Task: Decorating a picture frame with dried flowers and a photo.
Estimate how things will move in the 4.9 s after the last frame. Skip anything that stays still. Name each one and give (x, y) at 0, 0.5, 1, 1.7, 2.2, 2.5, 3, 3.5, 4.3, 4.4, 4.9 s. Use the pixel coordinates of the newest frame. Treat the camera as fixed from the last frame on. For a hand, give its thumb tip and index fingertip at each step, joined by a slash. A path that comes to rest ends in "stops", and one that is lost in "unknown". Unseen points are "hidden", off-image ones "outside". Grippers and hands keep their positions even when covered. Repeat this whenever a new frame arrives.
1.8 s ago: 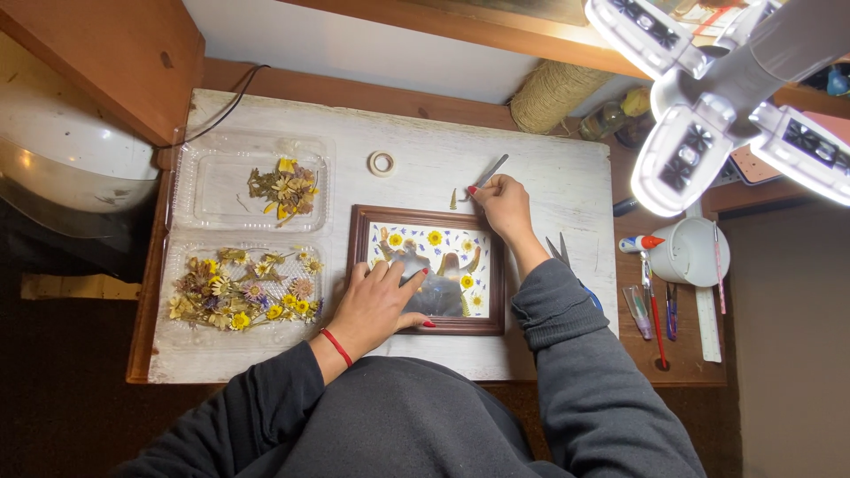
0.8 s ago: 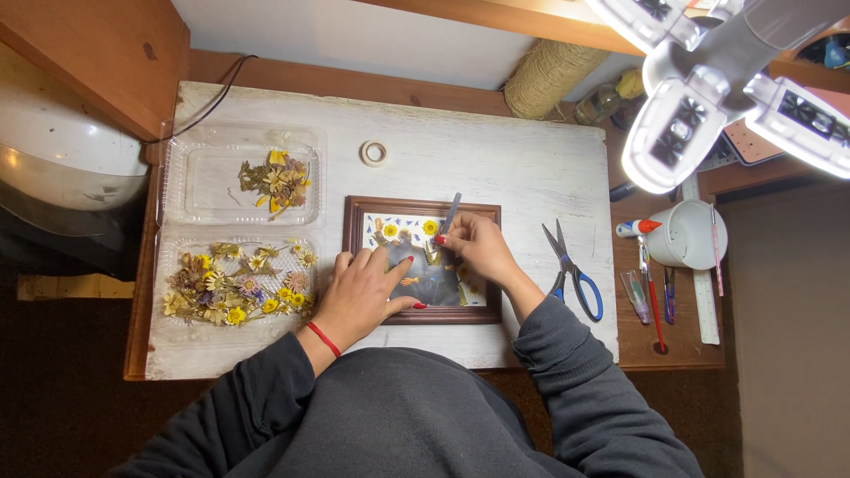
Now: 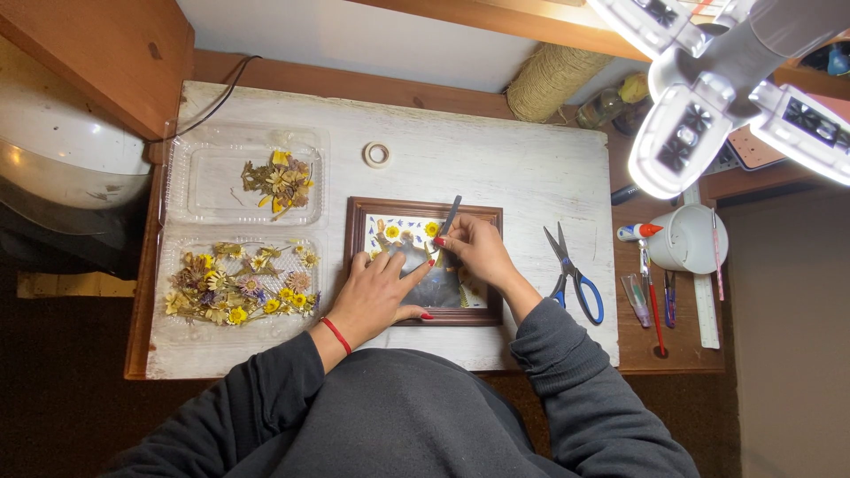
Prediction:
metal tweezers: (448, 223) (447, 224) (468, 218) (466, 241) (458, 224) (453, 226) stops
left hand: (426, 315)/(428, 261) (427, 317)/(427, 262) (428, 321)/(428, 263) (403, 314)/(382, 254) (422, 331)/(412, 269) (422, 329)/(413, 268) (420, 327)/(414, 269) (420, 328)/(414, 270) (424, 321)/(418, 267) stops
right hand: (442, 241)/(446, 240) (439, 241)/(446, 240) (463, 229)/(463, 231) (464, 253)/(456, 258) (453, 236)/(455, 236) (448, 239)/(453, 240) (444, 240)/(447, 240) stops

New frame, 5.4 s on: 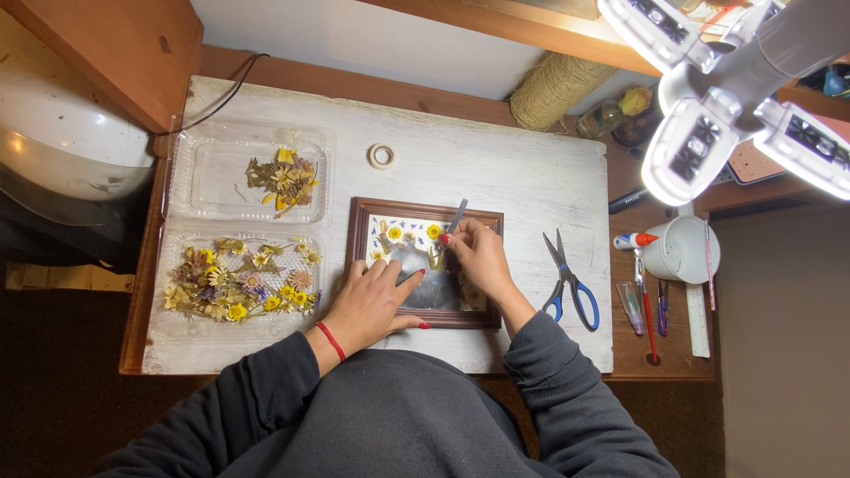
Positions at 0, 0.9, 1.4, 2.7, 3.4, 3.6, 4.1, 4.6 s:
metal tweezers: (453, 224) (446, 225) (463, 224) (448, 272) (452, 271) (455, 271) (432, 289) (430, 288)
left hand: (422, 326)/(418, 274) (423, 325)/(429, 266) (425, 325)/(428, 263) (418, 324)/(424, 265) (418, 323)/(423, 266) (421, 325)/(428, 266) (413, 295)/(429, 244) (413, 297)/(429, 246)
right hand: (447, 239)/(450, 240) (443, 239)/(445, 233) (457, 235)/(459, 234) (449, 286)/(452, 277) (450, 284)/(441, 259) (453, 286)/(445, 264) (436, 303)/(433, 274) (436, 302)/(433, 271)

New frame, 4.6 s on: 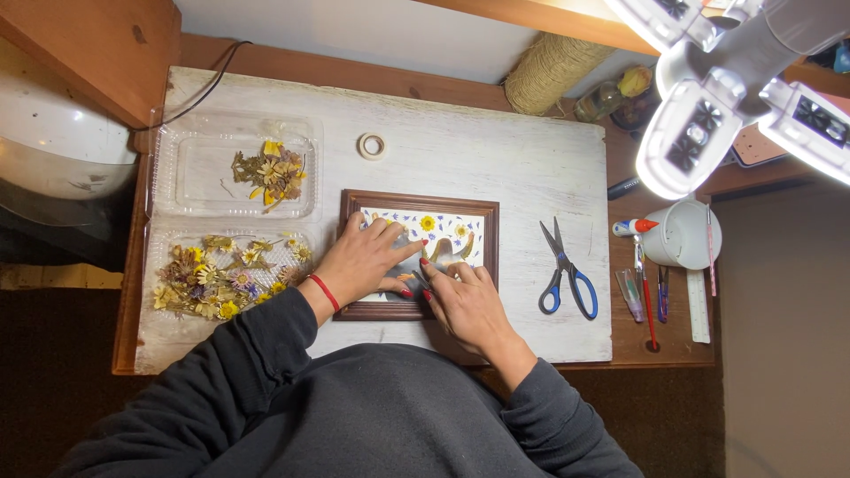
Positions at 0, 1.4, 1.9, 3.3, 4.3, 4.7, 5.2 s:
metal tweezers: (424, 281) (424, 278) (424, 279) (423, 270) (419, 263) (417, 263) (417, 270)
left hand: (408, 291)/(423, 239) (403, 291)/(423, 243) (405, 290)/(424, 242) (394, 284)/(401, 218) (343, 296)/(330, 221) (340, 297)/(327, 225) (340, 282)/(330, 221)
right hand: (430, 295)/(427, 264) (431, 290)/(428, 258) (432, 291)/(428, 257) (430, 283)/(427, 251) (425, 276)/(422, 247) (422, 277)/(421, 247) (425, 284)/(425, 256)

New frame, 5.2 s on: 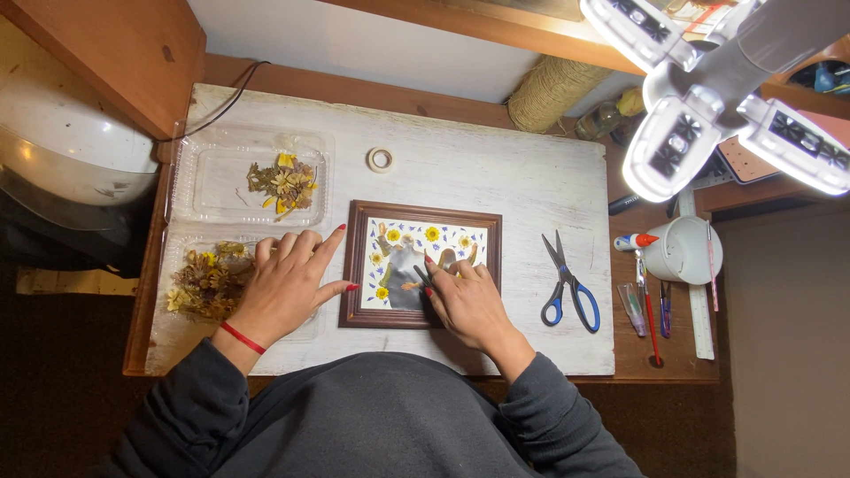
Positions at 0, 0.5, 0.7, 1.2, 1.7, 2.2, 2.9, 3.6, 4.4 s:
metal tweezers: (424, 279) (443, 280) (450, 282) (452, 278) (526, 246) (540, 247) (530, 247) (536, 241) (536, 241)
roll of white tape: (380, 159) (380, 159) (380, 159) (380, 159) (380, 159) (380, 159) (384, 157) (435, 219) (399, 309)
left hand: (349, 288)/(341, 229) (382, 293)/(381, 240) (385, 292)/(387, 244) (390, 296)/(391, 246) (390, 224)/(390, 190) (372, 171)/(378, 167) (370, 164)/(374, 162) (423, 230)/(422, 231) (396, 331)/(398, 319)
right hand: (431, 293)/(431, 265) (446, 291)/(446, 261) (452, 294)/(451, 264) (457, 291)/(454, 262) (524, 250)/(524, 257) (536, 252)/(543, 253) (524, 251)/(534, 256) (507, 255)/(505, 244) (489, 278)/(494, 275)

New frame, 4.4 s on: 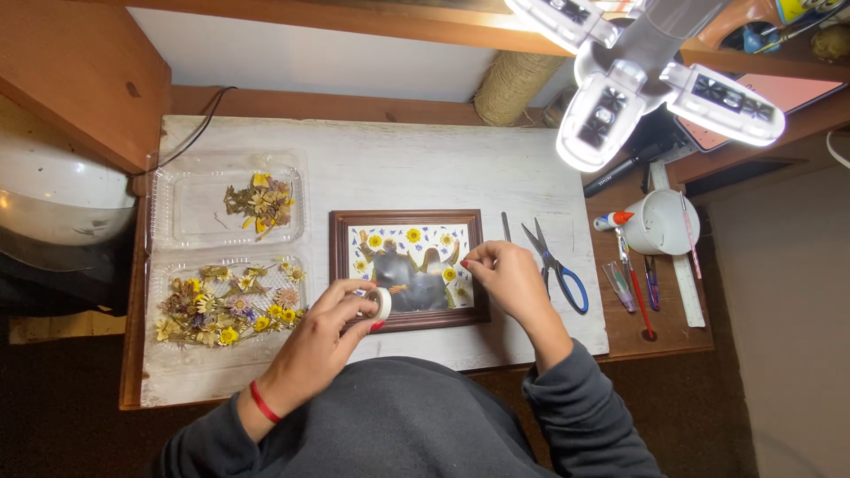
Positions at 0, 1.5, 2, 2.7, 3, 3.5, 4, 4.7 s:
metal tweezers: (506, 230) (454, 226) (442, 228) (446, 234) (446, 234) (445, 233) (447, 234) (486, 175)
roll of white tape: (379, 304) (409, 294) (409, 294) (412, 290) (412, 289) (412, 289) (396, 277) (373, 290)
small dried green leaf: (410, 259) (410, 259) (410, 259) (413, 260) (412, 260) (412, 260) (413, 263) (452, 188)
left hand: (374, 325)/(376, 314) (400, 302)/(400, 293) (399, 304)/(402, 292) (406, 300)/(407, 290) (406, 299)/(406, 288) (408, 300)/(407, 287) (389, 283)/(387, 285) (367, 299)/(378, 294)
right hand: (466, 265)/(472, 262) (453, 235)/(452, 231) (439, 239)/(440, 240) (439, 243)/(442, 243) (439, 243)/(443, 245) (438, 243)/(442, 243) (441, 243)/(444, 245) (482, 181)/(482, 183)

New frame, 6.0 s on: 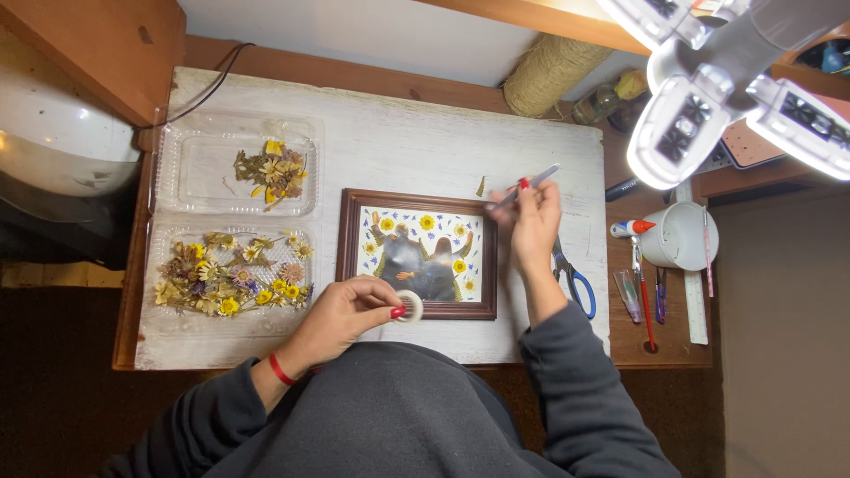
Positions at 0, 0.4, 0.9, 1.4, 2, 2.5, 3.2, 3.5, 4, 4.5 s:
metal tweezers: (525, 186) (495, 303) (470, 396) (453, 416) (446, 393) (445, 383) (455, 378) (454, 376) (456, 370) (478, 350)
roll of white tape: (408, 307) (425, 350) (421, 356) (425, 352) (413, 357) (417, 356) (419, 347) (415, 344) (412, 341) (424, 330)
left hand: (396, 315)/(400, 306) (411, 349)/(412, 344) (416, 363)/(434, 326) (416, 343)/(436, 332) (406, 344)/(419, 327) (401, 356)/(411, 338) (407, 339)/(418, 321) (414, 336)/(429, 329) (407, 330)/(419, 314) (410, 343)/(418, 323)
right hand: (526, 185)/(523, 185) (486, 318)/(479, 320) (435, 382)/(446, 349) (429, 380)/(436, 359) (404, 382)/(426, 358) (409, 377)/(422, 363) (421, 373)/(422, 358) (426, 368)/(425, 354) (420, 368)/(422, 354) (443, 344)/(438, 337)

